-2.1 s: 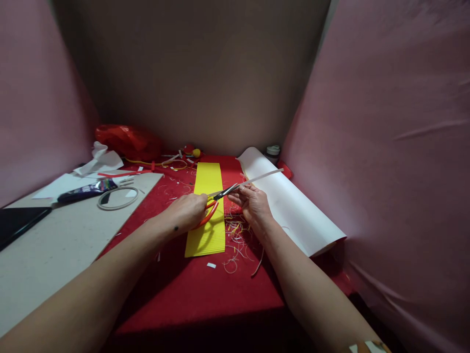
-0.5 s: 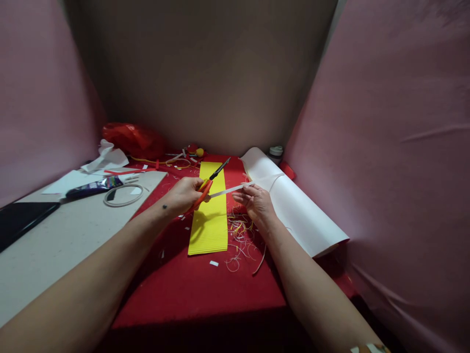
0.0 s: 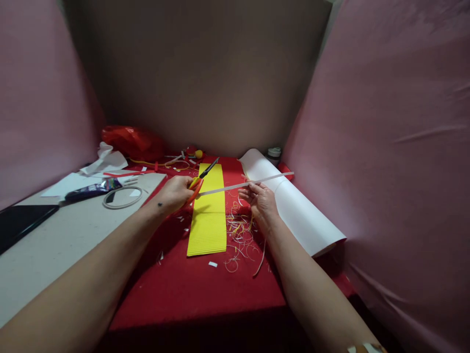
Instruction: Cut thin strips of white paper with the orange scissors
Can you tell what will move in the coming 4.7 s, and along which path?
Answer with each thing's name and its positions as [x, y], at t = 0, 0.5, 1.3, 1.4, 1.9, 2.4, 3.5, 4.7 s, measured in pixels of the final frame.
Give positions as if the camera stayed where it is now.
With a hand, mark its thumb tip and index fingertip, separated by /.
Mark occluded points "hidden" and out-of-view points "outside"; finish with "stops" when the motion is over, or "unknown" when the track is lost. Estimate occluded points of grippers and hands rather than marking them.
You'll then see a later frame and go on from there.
orange and yellow scissors: [202, 176] [193, 173] [183, 172] [182, 172] [186, 171] [207, 170] [245, 218] [195, 183]
thin white paper strip: [246, 184] [245, 183] [245, 179] [245, 180] [247, 180] [249, 192] [251, 213] hidden
right hand: [249, 184]/[251, 183] [257, 182]/[258, 180] [268, 177]/[271, 178] [268, 177]/[272, 178] [268, 177]/[272, 177] [264, 179]/[267, 176] [245, 186]/[242, 183] [218, 201]/[216, 202]

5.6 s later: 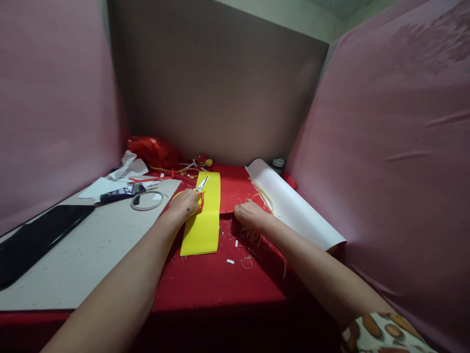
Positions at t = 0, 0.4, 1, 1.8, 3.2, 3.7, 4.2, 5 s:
orange and yellow scissors: [199, 190] [199, 191] [201, 191] [202, 192] [191, 189] [211, 180] [188, 179] [174, 222]
yellow corrugated paper: [205, 211] [205, 211] [205, 211] [205, 211] [205, 211] [224, 197] [230, 179] [230, 179]
red corrugated paper sheet: [234, 190] [234, 190] [234, 190] [234, 190] [238, 184] [255, 174] [222, 203] [207, 252]
tangle of thin paper scraps: [248, 235] [251, 238] [253, 248] [275, 325] hidden hidden hidden hidden
left hand: [197, 209]/[196, 206] [198, 210]/[196, 205] [198, 209]/[197, 206] [200, 209]/[198, 205] [189, 206]/[187, 201] [213, 197]/[210, 194] [199, 183]/[197, 192] [170, 242]/[164, 246]
right hand: [240, 217]/[239, 218] [240, 232]/[240, 220] [246, 259]/[243, 259] outside [257, 208]/[252, 208] [267, 195]/[259, 192] [233, 240]/[222, 225] [240, 312]/[240, 322]

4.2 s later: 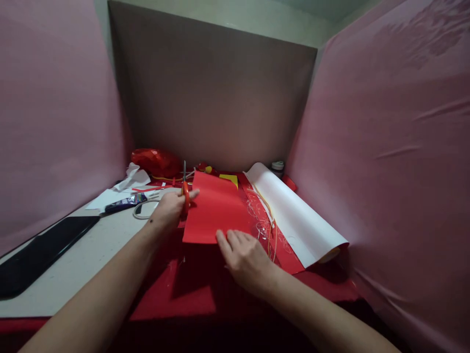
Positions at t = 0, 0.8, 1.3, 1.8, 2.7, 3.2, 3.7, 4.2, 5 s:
orange and yellow scissors: [185, 186] [172, 229] [163, 325] [171, 345] outside outside outside outside outside
red corrugated paper sheet: [218, 208] [202, 253] [190, 254] [188, 259] [192, 255] [191, 254] [191, 255] [192, 258] [193, 268]
left hand: [195, 190]/[194, 198] [168, 249]/[162, 253] outside unknown
right hand: [228, 245]/[218, 230] [234, 319]/[236, 330] [209, 328]/[214, 334] [203, 334]/[210, 342] [206, 333]/[208, 342] [206, 332]/[208, 341] [206, 334]/[208, 344] [204, 334]/[207, 345] [204, 346]/outside

